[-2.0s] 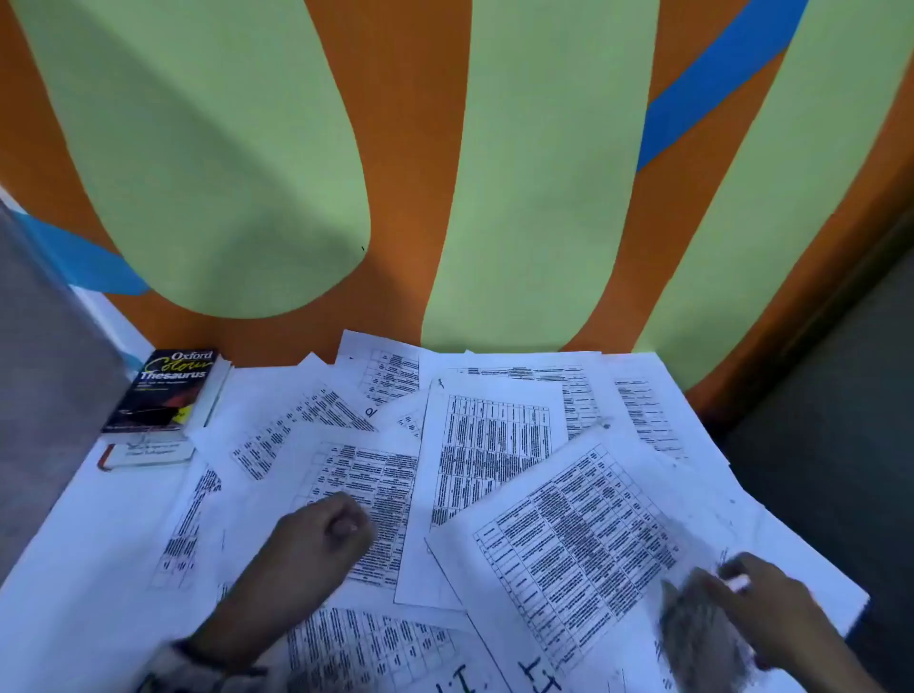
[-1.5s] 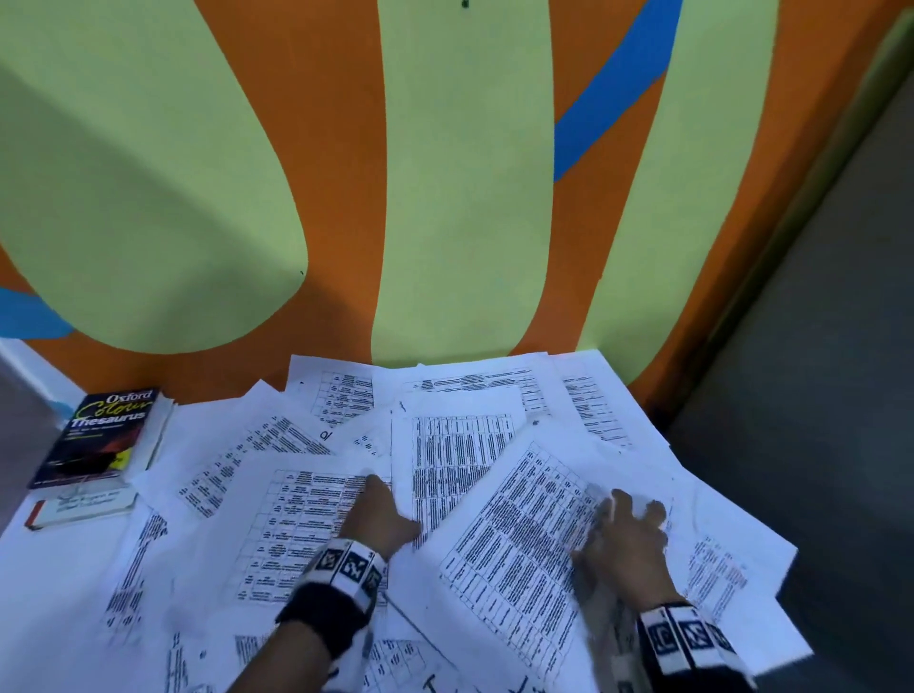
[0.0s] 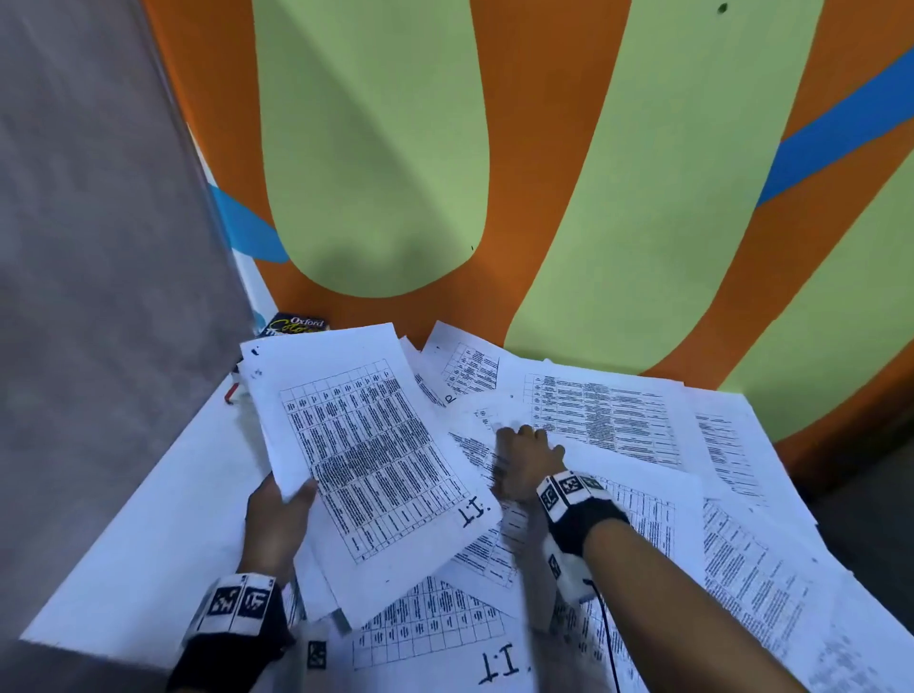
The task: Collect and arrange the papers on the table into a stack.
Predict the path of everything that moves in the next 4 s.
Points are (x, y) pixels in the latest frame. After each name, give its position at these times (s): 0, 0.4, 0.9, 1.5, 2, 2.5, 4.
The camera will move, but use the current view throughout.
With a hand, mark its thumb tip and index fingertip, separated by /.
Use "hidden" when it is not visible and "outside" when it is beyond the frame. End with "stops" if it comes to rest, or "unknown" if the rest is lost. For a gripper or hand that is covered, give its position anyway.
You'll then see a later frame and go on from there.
stack of printed papers: (374, 464) (370, 447) (431, 458) (482, 449) (600, 352) (583, 388) (322, 324)
printed sheets with H.R label: (493, 493) (566, 450) (651, 491) (622, 449) hidden hidden hidden
left hand: (309, 481)/(301, 462) (316, 466)/(310, 448) (376, 455)/(376, 444) (471, 442)/(478, 426) (498, 389)/(505, 361) (513, 390)/(509, 351) (276, 343)/(270, 354)
right hand: (496, 483)/(504, 445) (615, 481)/(638, 497) (697, 528)/(726, 511) (672, 446)/(676, 453) (658, 395)/(687, 372) (657, 412)/(673, 374) (461, 504)/(489, 462)

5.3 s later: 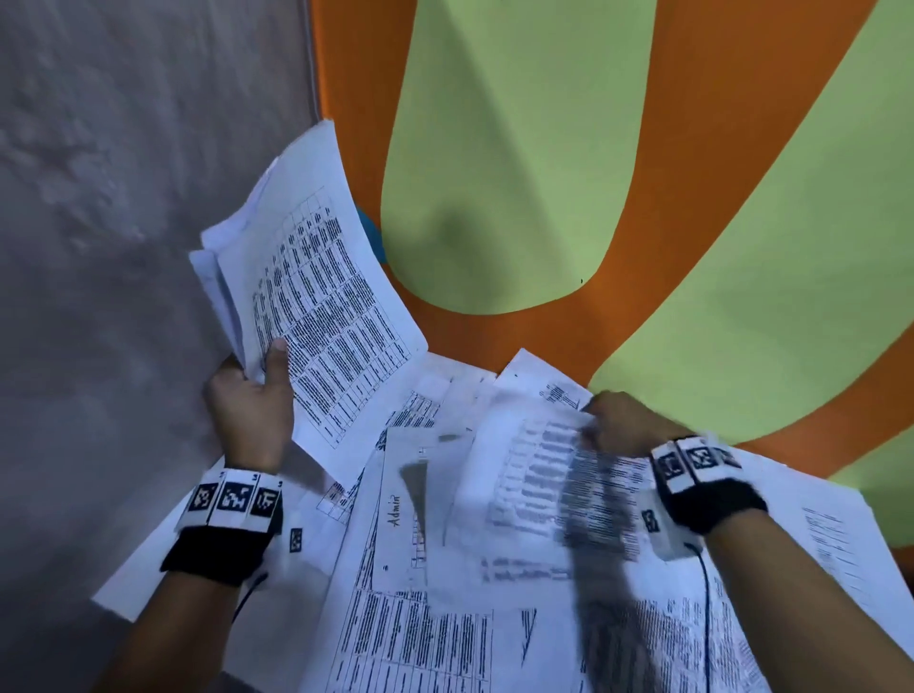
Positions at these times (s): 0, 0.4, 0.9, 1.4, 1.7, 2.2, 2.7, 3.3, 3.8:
stack of printed papers: (311, 314) (302, 332) (335, 312) (393, 322) (439, 341) (503, 376) (574, 424) (687, 576) (705, 523)
bunch of printed sheets marked IT: (543, 493) (508, 515) (588, 425) (643, 604) (645, 624) (800, 590) outside hidden hidden
left hand: (272, 335)/(264, 342) (261, 354)/(254, 362) (293, 339)/(285, 348) (356, 344)/(345, 354) (400, 350)/(379, 346) (466, 376)/(451, 383) (541, 405)/(530, 420) (630, 518)/(627, 497) (674, 502)/(664, 454)
right hand: (587, 435)/(589, 436) (531, 462)/(513, 435) (646, 400)/(647, 397) (713, 619)/(730, 655) (711, 639)/(734, 646) outside outside (769, 626)/(796, 644) (769, 545)/(778, 511)

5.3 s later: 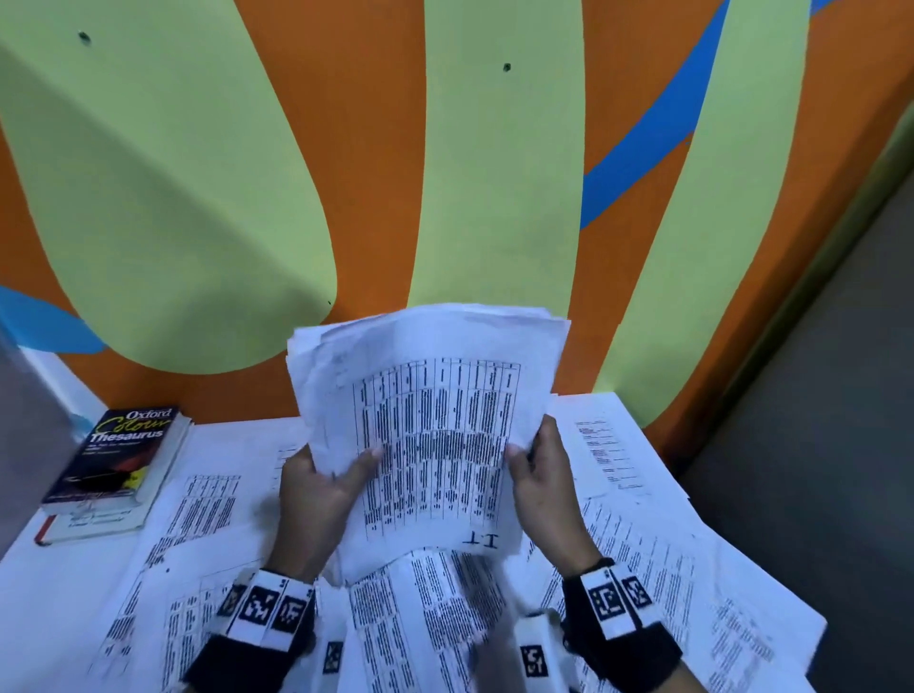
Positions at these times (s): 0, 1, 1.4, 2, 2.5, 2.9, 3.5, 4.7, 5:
stack of printed papers: (428, 436) (157, 386) (165, 404) (248, 362) (326, 377) (304, 378) (222, 391) outside outside
bunch of printed table sheets: hidden (441, 446) (433, 461) (557, 537) (553, 564) (567, 565) (550, 469) (246, 590) (259, 570)
left hand: (379, 453)/(372, 440) (142, 403)/(128, 421) (148, 416)/(122, 412) (236, 389)/(211, 427) (306, 400)/(266, 464) (280, 406)/(255, 472) (193, 406)/(166, 430) outside outside
right hand: (510, 444)/(510, 417) (425, 500)/(423, 495) (419, 518)/(411, 509) (657, 584)/(615, 571) (606, 579)/(693, 542) (664, 558)/(671, 569) (621, 502)/(619, 499) (276, 624)/(300, 591) (272, 593)/(294, 576)

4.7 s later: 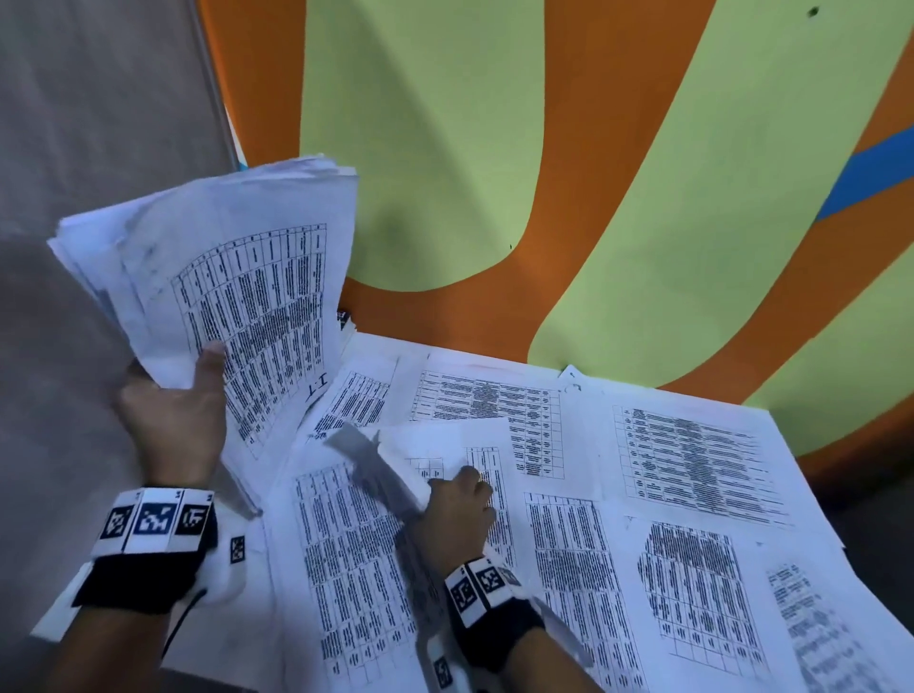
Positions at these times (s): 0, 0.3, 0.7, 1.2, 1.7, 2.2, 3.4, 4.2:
stack of printed papers: (243, 321) (241, 329) (252, 326) (495, 435) (565, 416) (581, 387) (592, 373) (563, 379)
bunch of printed table sheets: (393, 479) (405, 466) (490, 440) (557, 421) hidden hidden hidden hidden
left hand: (219, 332)/(187, 349) (212, 338)/(186, 347) (235, 323)/(223, 357) (459, 361)/(458, 375) (521, 379)/(516, 368) (543, 369)/(518, 364) (535, 309)/(531, 319) (534, 349)/(503, 368)
right hand: (413, 514)/(433, 495) (414, 489)/(431, 481) (559, 438)/(577, 372) (626, 421)/(620, 409) (647, 389)/(679, 358) (661, 376)/(660, 382) (674, 360)/(684, 329) (640, 378)/(646, 376)

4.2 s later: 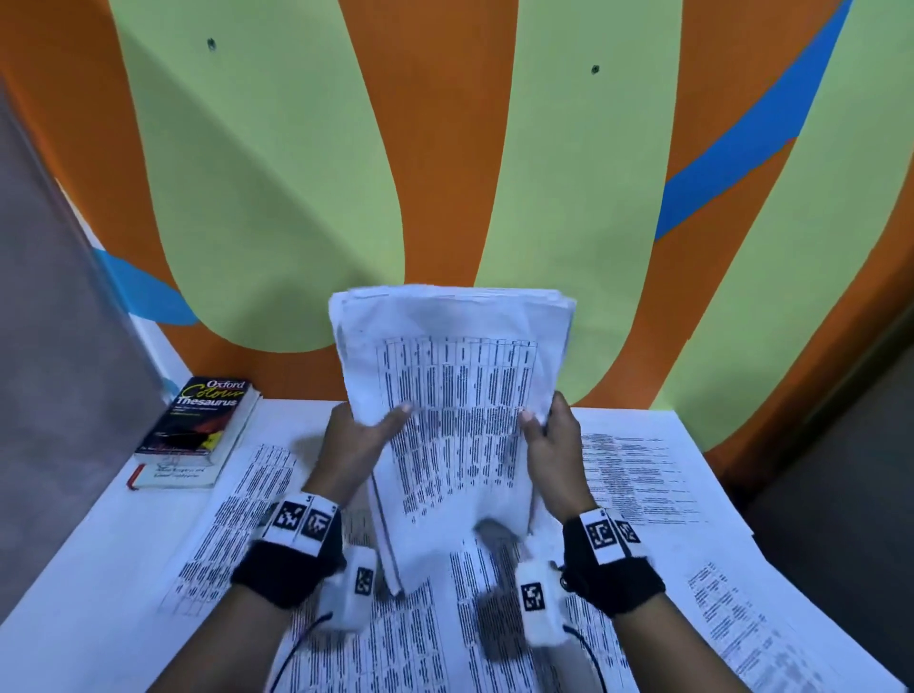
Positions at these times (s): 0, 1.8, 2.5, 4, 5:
stack of printed papers: (450, 421) (104, 323) (144, 344) (227, 339) (408, 436)
bunch of printed table sheets: hidden (416, 481) (474, 422) (589, 496) (556, 498)
left hand: (412, 398)/(390, 420) (90, 349)/(87, 377) (134, 356)/(124, 359) (211, 355)/(200, 373) (425, 417)/(422, 409)
right hand: (524, 407)/(530, 404) (425, 435)/(422, 419) (529, 399)/(540, 409) (621, 514)/(622, 520) (612, 477)/(609, 484)

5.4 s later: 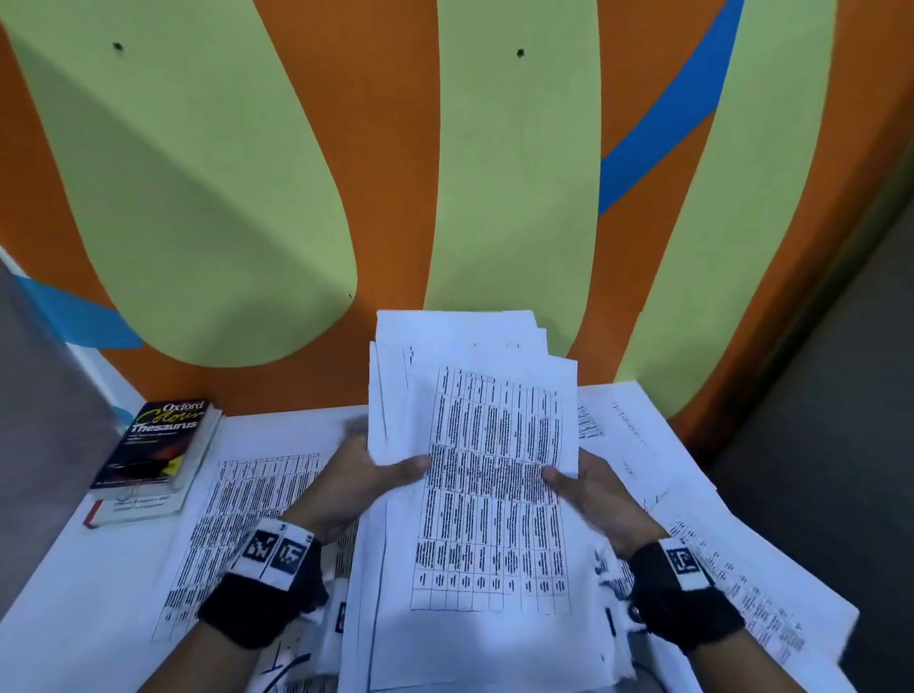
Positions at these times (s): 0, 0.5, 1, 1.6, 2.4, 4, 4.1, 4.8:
stack of printed papers: (486, 486) (469, 415) (443, 423) (443, 406) (438, 409) (94, 376) (81, 375) (114, 383)
printed sheet marked I.T: (228, 536) (228, 536) (228, 536) (228, 536) (228, 536) (228, 536) (228, 536) (179, 562)
left hand: (435, 460)/(425, 434) (410, 414)/(388, 386) (392, 419)/(355, 377) (361, 387)/(358, 380) (370, 402)/(355, 374) (52, 417)/(47, 420) (51, 418)/(38, 413) (73, 430)/(64, 414)
right hand: (543, 468)/(535, 446) (539, 410)/(581, 350) (535, 353)/(557, 290) (526, 365)/(533, 328) (514, 400)/(516, 374) (238, 583)/(312, 480) (274, 547)/(317, 469) (298, 491)/(353, 449)

